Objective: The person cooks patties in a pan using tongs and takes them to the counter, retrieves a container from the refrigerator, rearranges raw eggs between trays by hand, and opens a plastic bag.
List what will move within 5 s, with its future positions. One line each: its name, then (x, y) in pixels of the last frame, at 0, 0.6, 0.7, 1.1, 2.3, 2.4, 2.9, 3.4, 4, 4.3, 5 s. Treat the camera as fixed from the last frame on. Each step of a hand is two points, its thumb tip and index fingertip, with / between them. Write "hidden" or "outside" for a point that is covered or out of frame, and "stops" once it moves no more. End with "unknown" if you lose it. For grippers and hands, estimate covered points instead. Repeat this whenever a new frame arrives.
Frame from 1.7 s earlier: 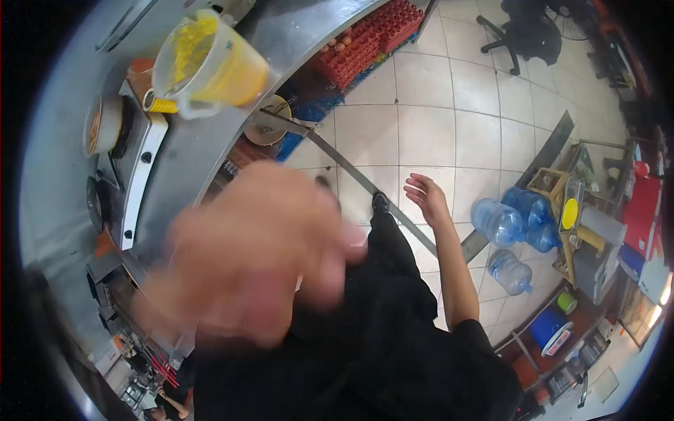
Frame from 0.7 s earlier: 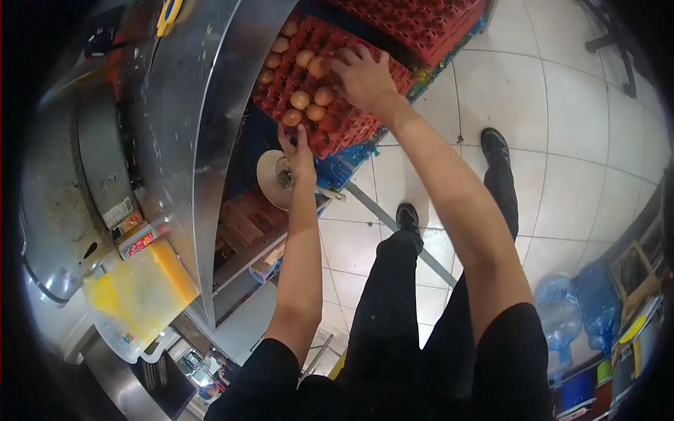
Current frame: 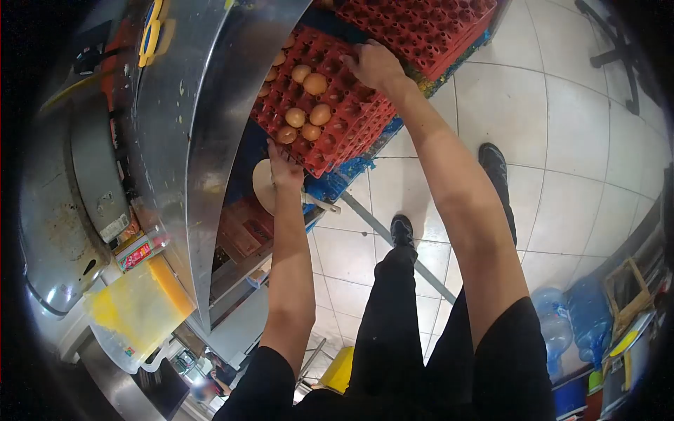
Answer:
partly filled red egg tray: (312, 97) (314, 100) (315, 100) (316, 99) (306, 100) (306, 108) (379, 286) (291, 401) (194, 339) (189, 327) (184, 321)
left hand: (269, 139)/(282, 136) (267, 145)/(282, 136) (269, 145)/(282, 136) (273, 139)/(291, 125) (262, 135)/(280, 119) (259, 144)/(277, 127) (316, 270)/(333, 249) (265, 383)/(276, 376) (189, 342)/(197, 331) (187, 325)/(197, 315) (185, 318)/(195, 310)
right hand: (345, 57)/(356, 54) (350, 57)/(349, 43) (350, 57)/(350, 42) (338, 56)/(353, 51) (325, 54)/(334, 54) (329, 59)/(336, 57) (456, 327)/(456, 290) outside/(335, 413) (199, 332)/(205, 321) (190, 324)/(198, 313) (187, 316)/(194, 308)

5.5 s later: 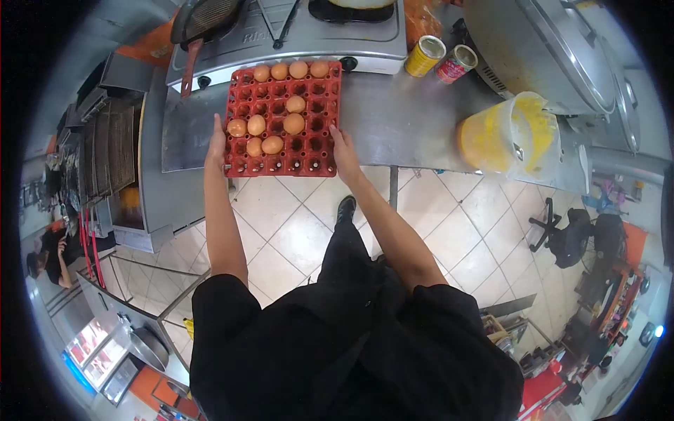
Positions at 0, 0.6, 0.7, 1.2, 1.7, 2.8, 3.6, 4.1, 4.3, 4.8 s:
partly filled red egg tray: (282, 118) (294, 134) stops
full red egg tray: (475, 160) (475, 160) (475, 160) (475, 160) (480, 151) (456, 158) (479, 226) (406, 270) (352, 262) (221, 208)
left hand: (218, 113)/(237, 118) (224, 196)/(221, 198) (268, 204)/(268, 209) (491, 210)/(483, 208) (460, 152)/(455, 147) (468, 134)/(465, 133) (469, 217)/(468, 216) (361, 287)/(369, 283) (298, 297)/(311, 291) (156, 246)/(170, 234)
right hand: (334, 126)/(327, 130) (417, 229)/(416, 227) (445, 243)/(443, 242) (492, 220)/(483, 216) (509, 174)/(506, 172) (503, 154)/(502, 151) (510, 241)/(508, 238) (462, 290)/(458, 283) (415, 277)/(410, 269) (258, 209)/(256, 201)

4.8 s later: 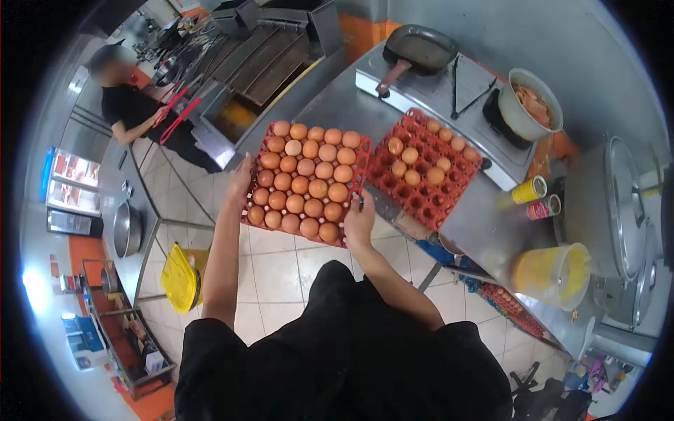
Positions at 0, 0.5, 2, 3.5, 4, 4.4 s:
partly filled red egg tray: (424, 168) (424, 168) (424, 168) (424, 168) (424, 179) (428, 188)
full red egg tray: (306, 183) (326, 130) (340, 130) (344, 140) stops
left hand: (248, 154)/(261, 159) (296, 98)/(297, 108) (316, 108)/(317, 111) (315, 107)/(315, 110) (314, 106)/(313, 109) (317, 100)/(312, 104)
right hand: (356, 198)/(356, 192) (357, 155)/(361, 153) (354, 154)/(376, 157) (343, 171)/(353, 185) (462, 216)/(457, 218) (465, 211)/(459, 215)

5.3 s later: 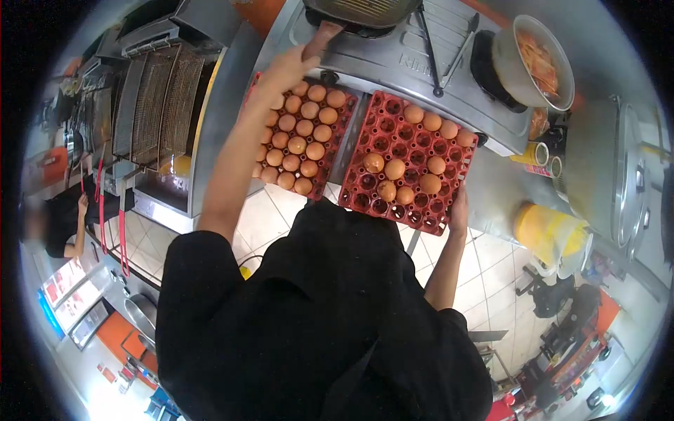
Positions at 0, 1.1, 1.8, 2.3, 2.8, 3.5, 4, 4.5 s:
left hand: (320, 58)/(309, 50) (234, 129)/(228, 127) (236, 119)/(240, 115) (236, 130)/(237, 124) (244, 129)/(245, 122) (246, 114)/(246, 115) (364, 151)/(357, 153) (357, 147)/(359, 153)

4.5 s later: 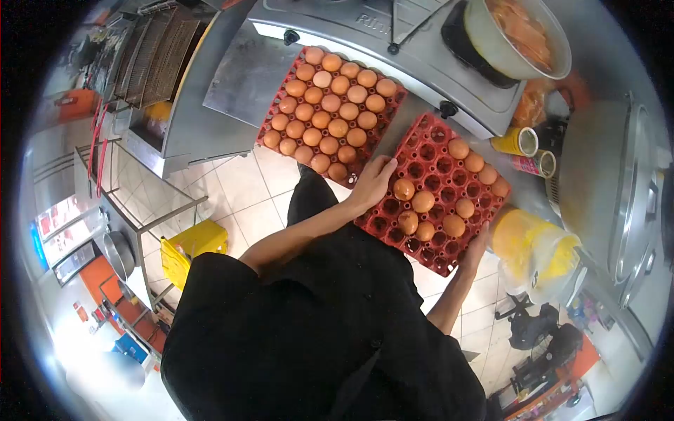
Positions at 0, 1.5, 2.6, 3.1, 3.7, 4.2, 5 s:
partly filled red egg tray: (434, 195) (328, 110) (346, 141) hidden hidden hidden hidden
left hand: (393, 161)/(392, 165) (267, 79)/(279, 84) (356, 126)/(363, 108) (499, 368)/(513, 366) (518, 412)/(518, 413) outside (499, 383)/(498, 383)
right hand: (487, 224)/(479, 213) (398, 127)/(396, 125) (418, 168)/(418, 153) (516, 359)/(517, 346) (485, 376)/(481, 376) (501, 395)/(500, 393) (482, 415)/(485, 411)

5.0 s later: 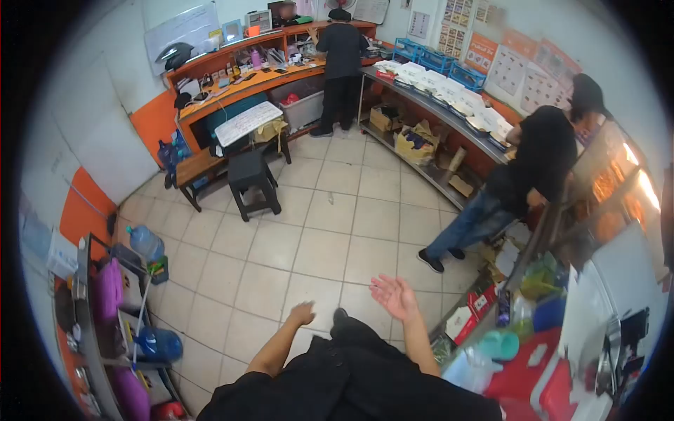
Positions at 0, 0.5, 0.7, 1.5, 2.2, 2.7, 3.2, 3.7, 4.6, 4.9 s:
clear plastic bag: hidden hidden hidden (394, 69) (395, 68) (398, 72) (397, 72) (391, 71) (409, 54) (428, 79)
left hand: (314, 318)/(313, 304) (283, 239)/(280, 245) (303, 170)/(301, 174) (384, 67)/(380, 69) (394, 64)/(394, 64) (385, 78)/(389, 79) (386, 76)/(387, 76) (390, 56)/(390, 57) (411, 40)/(413, 43) (436, 61)/(440, 69)
right hand: (400, 275)/(380, 274) (366, 182)/(369, 185) (388, 174)/(389, 180) (401, 78)/(401, 81) (389, 63)/(396, 62) (402, 64)/(402, 63) (400, 66)/(401, 65) (398, 69)/(400, 68) (415, 52)/(417, 53) (421, 72)/(423, 73)

